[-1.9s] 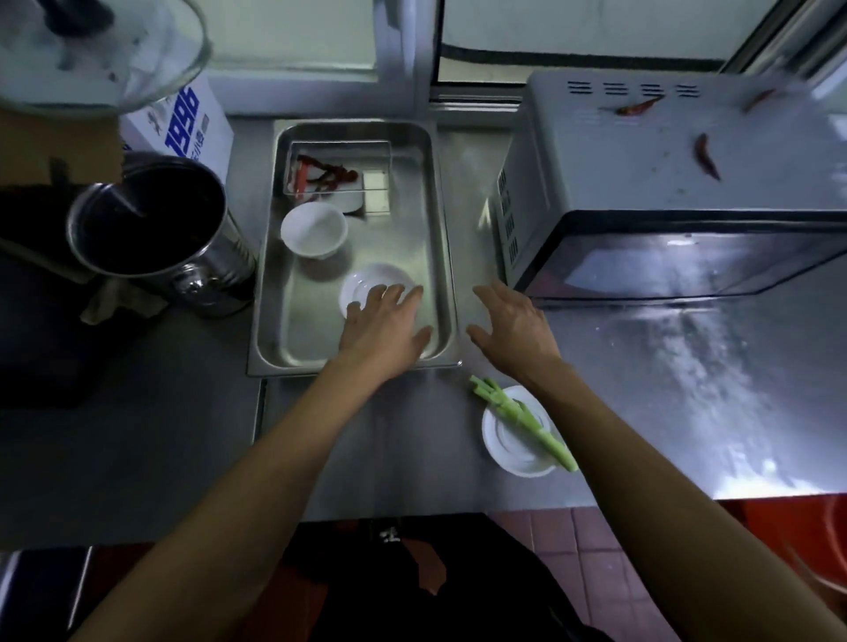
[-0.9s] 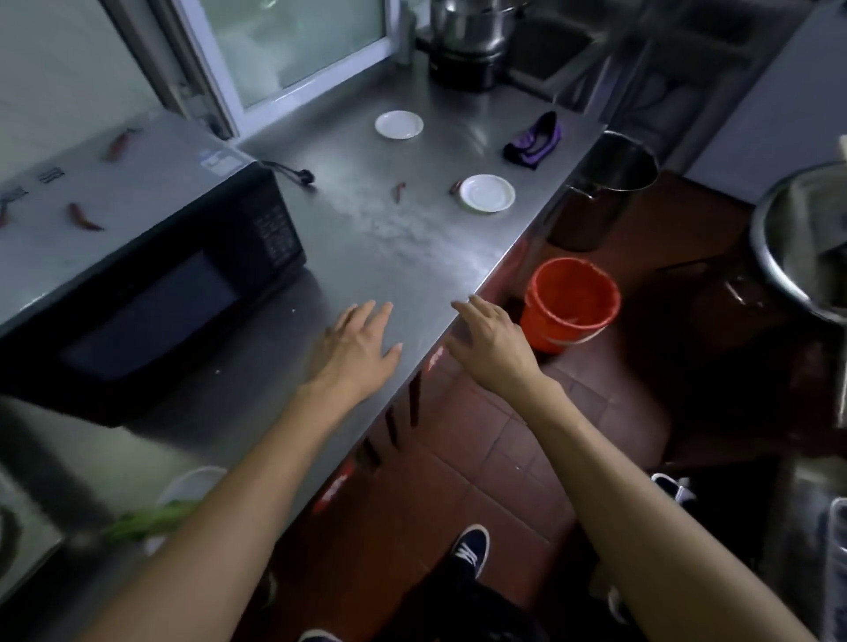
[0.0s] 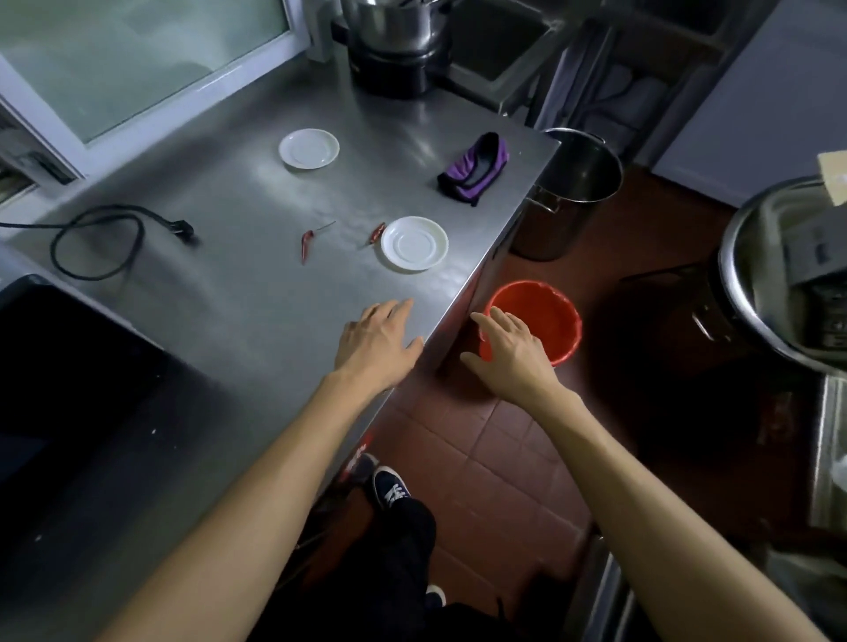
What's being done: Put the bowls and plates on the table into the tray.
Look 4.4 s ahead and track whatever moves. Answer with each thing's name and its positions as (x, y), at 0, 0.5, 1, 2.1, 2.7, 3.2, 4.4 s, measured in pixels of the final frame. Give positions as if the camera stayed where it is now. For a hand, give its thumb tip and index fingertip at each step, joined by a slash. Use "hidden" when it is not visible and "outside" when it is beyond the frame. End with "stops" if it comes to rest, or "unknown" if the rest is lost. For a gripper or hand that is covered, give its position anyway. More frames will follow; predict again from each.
small white plate: (414, 244) (414, 244) (408, 242) (383, 179) (376, 143) (372, 141) (291, 289)
small white plate: (308, 148) (308, 148) (308, 148) (308, 148) (310, 145) (311, 150) (260, 371)
left hand: (419, 335)/(405, 296) (375, 250)/(358, 224) (375, 226)/(354, 214) (334, 192)/(315, 183) (339, 150)/(307, 127) (344, 150)/(312, 126) (307, 335)/(228, 339)
right hand: (465, 353)/(478, 310) (415, 272)/(419, 234) (397, 265)/(389, 219) (367, 199)/(363, 157) (363, 158)/(360, 123) (360, 157)/(356, 122) (308, 327)/(249, 287)

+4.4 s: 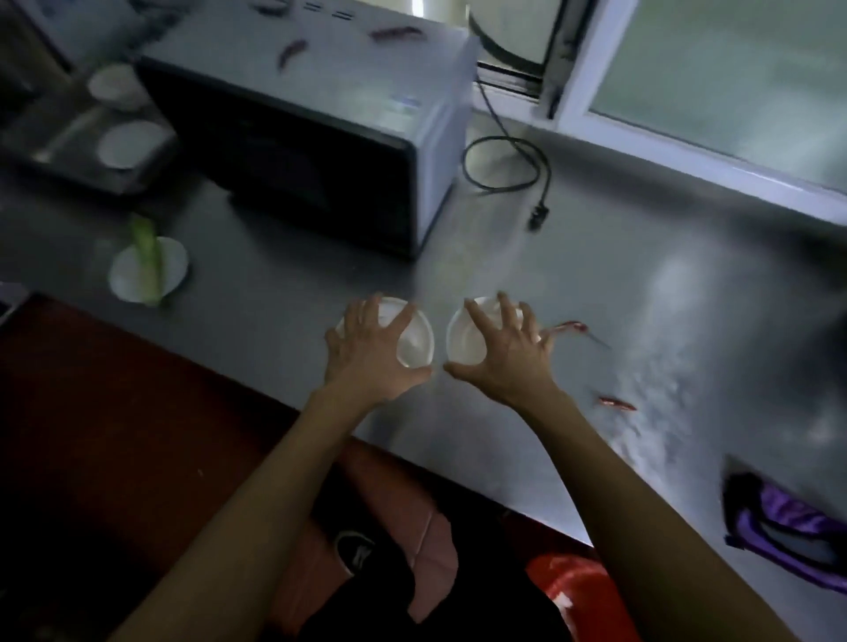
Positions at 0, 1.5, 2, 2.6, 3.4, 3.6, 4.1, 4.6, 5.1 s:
small white plate: (486, 336) (13, 257) outside (50, 124) (108, 128) (112, 129) (119, 132) (110, 121) hidden
small white plate: (393, 336) outside outside outside (41, 123) (45, 122) (49, 122) (91, 125) (133, 140)
left hand: (434, 369)/(412, 300) outside outside (8, 163)/(4, 119) (50, 138)/(65, 103) (55, 137)/(71, 103) (59, 139)/(72, 102) (97, 146)/(113, 106) (139, 164)/(158, 125)
right hand: (447, 367)/(472, 298) outside outside (28, 155)/(54, 100) (84, 154)/(117, 115) (84, 152)/(122, 117) (87, 149)/(126, 122) (113, 126)/(131, 105) (127, 131)/(148, 112)

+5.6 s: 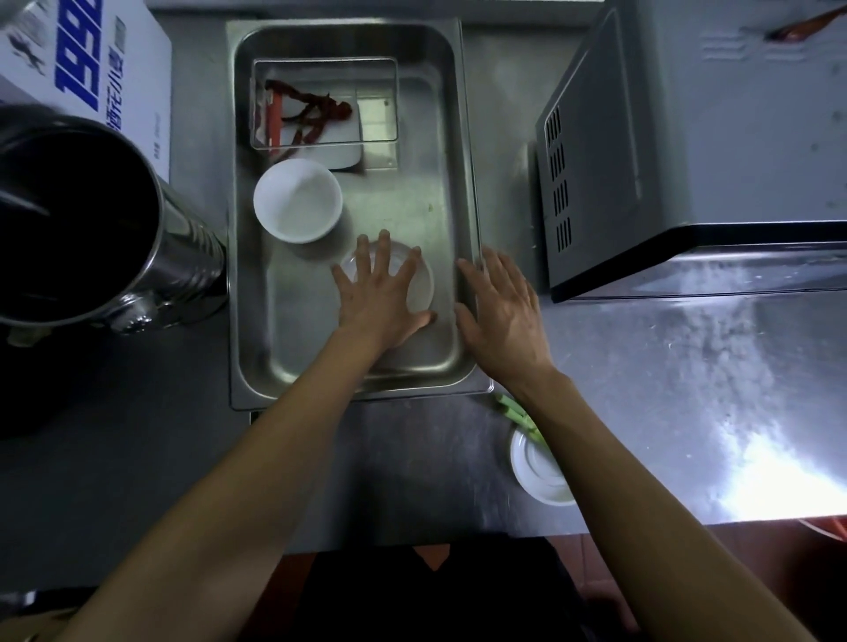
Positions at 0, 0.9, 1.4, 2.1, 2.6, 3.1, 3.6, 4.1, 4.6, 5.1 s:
small white plate: (549, 462) (549, 462) (549, 462) (561, 452) (561, 449) (559, 463) (495, 433) (383, 336) (389, 288) (390, 284)
green celery stalk: (527, 424) (527, 424) (524, 397) (604, 412) (623, 437) (627, 425) (561, 362) (470, 293) (459, 269) (457, 257)
left hand: (434, 315)/(414, 245) (529, 395)/(529, 327) (542, 481)/(532, 425) (572, 500)/(582, 447) (584, 512)/(610, 437) (592, 539)/(610, 450) (543, 501)/(541, 404) (433, 383)/(416, 297) (425, 324)/(415, 251) (427, 316)/(414, 249)
right hand: (464, 305)/(468, 260) (565, 438)/(583, 397) (575, 492)/(566, 445) (659, 500)/(657, 467) (672, 523)/(676, 487) (677, 511)/(679, 478) (616, 451)/(616, 418) (499, 354)/(494, 325) (473, 306)/(475, 279) (474, 287)/(477, 262)

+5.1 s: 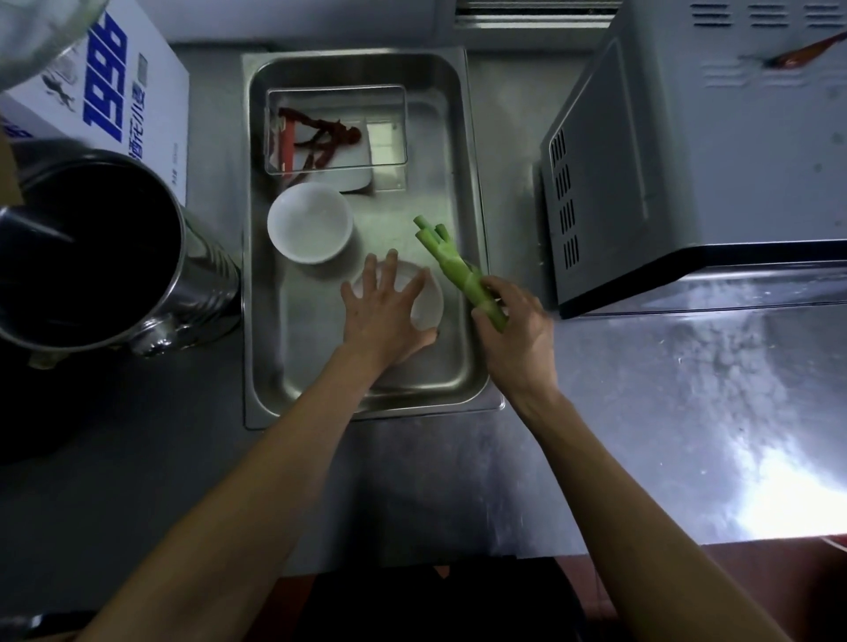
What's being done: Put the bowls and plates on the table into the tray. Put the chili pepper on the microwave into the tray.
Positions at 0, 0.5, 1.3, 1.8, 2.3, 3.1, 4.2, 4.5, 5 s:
green celery stalk: (466, 275) (422, 270) (401, 280) (406, 287) stops
left hand: (437, 333)/(424, 268) (403, 312)/(391, 272) (384, 329)/(392, 283) (390, 320)/(388, 283) (513, 330)/(515, 275) outside outside (833, 69)/(814, 52) (817, 63)/(790, 63)
right hand: (484, 306)/(486, 281) (448, 307)/(442, 279) (410, 311)/(408, 295) (424, 316)/(426, 292) (565, 360)/(566, 331) outside outside outside outside

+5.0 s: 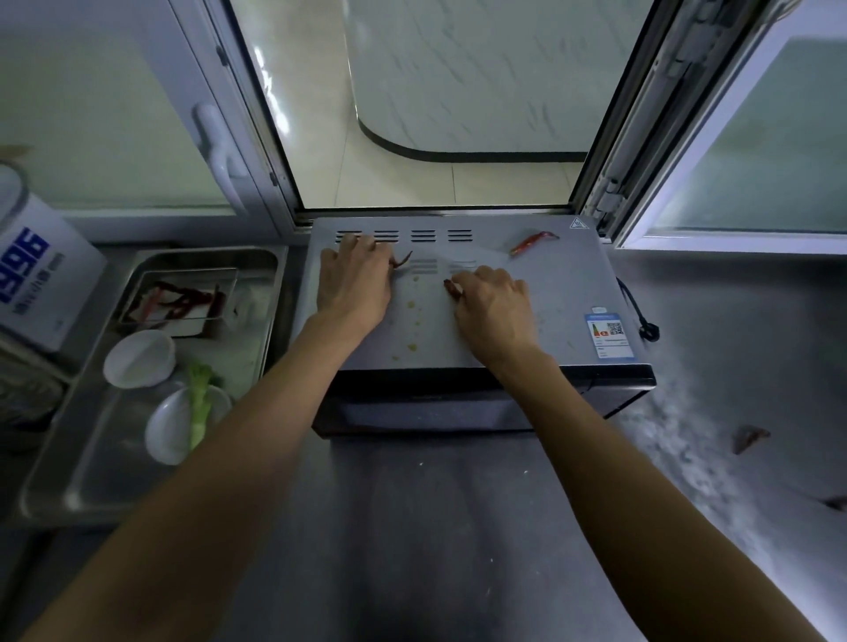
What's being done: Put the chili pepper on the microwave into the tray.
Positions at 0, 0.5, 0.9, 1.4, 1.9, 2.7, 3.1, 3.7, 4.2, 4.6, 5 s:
dried red chili pepper: (396, 262) (393, 281) (292, 352) (54, 451) (79, 429) (146, 319) (167, 295) (191, 313) (191, 313) hidden hidden
dried red chili pepper: (453, 287) (448, 288) (343, 327) (99, 424) (129, 400) (176, 309) (183, 290) hidden hidden hidden hidden
left hand: (383, 262)/(384, 261) (380, 292)/(386, 280) (275, 371)/(282, 355) (15, 485)/(29, 460) (48, 445)/(63, 427) (124, 318)/(133, 312) (149, 290)/(155, 288) (161, 298)/(162, 299) (128, 314)/(131, 300) (123, 328)/(125, 295) (208, 350)/(210, 308)
right hand: (466, 289)/(461, 284) (467, 303)/(454, 289) (366, 340)/(354, 330) (117, 438)/(100, 430) (145, 412)/(127, 402) (183, 316)/(174, 309) (190, 296)/(181, 294) (173, 298)/(174, 294) (155, 297)/(160, 287) (144, 320)/(156, 288) (260, 360)/(276, 318)

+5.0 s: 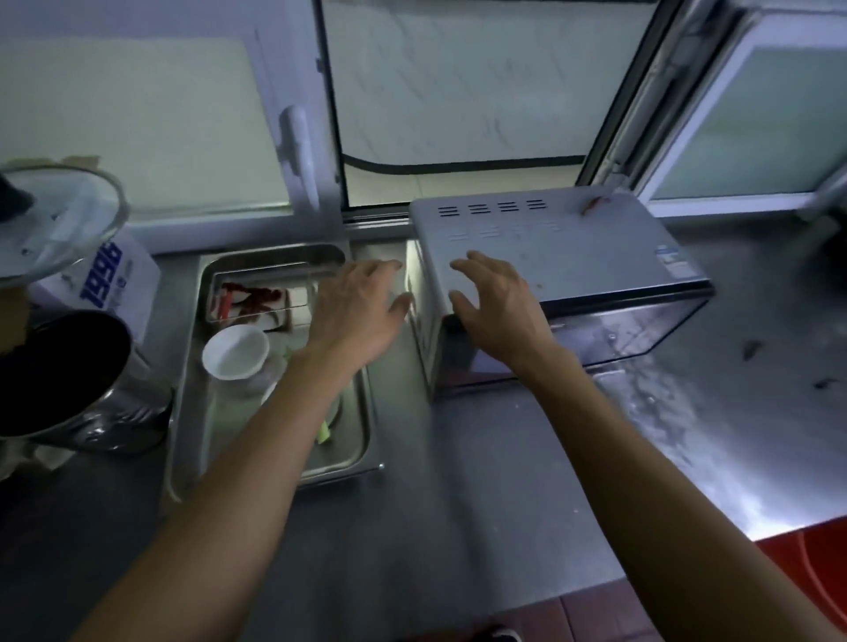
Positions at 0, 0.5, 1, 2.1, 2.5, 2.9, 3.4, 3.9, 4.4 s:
dried red chili pepper: (593, 204) (593, 204) (593, 204) (604, 199) (606, 203) (691, 202) (775, 282) (742, 337) (717, 340)
left hand: (407, 293)/(395, 262) (654, 346)/(640, 312) (716, 324)/(701, 297) (609, 197)/(603, 200) (600, 203)/(602, 203) (680, 202)/(689, 197) (768, 281)/(777, 279) (740, 337)/(744, 333) (716, 339)/(718, 336)
right hand: (457, 294)/(459, 262) (723, 354)/(717, 321) (778, 344)/(773, 317) (690, 235)/(681, 222) (682, 232)/(674, 218) (725, 248)/(718, 233) (801, 327)/(791, 317) (773, 357)/(769, 357) (758, 352)/(752, 348)

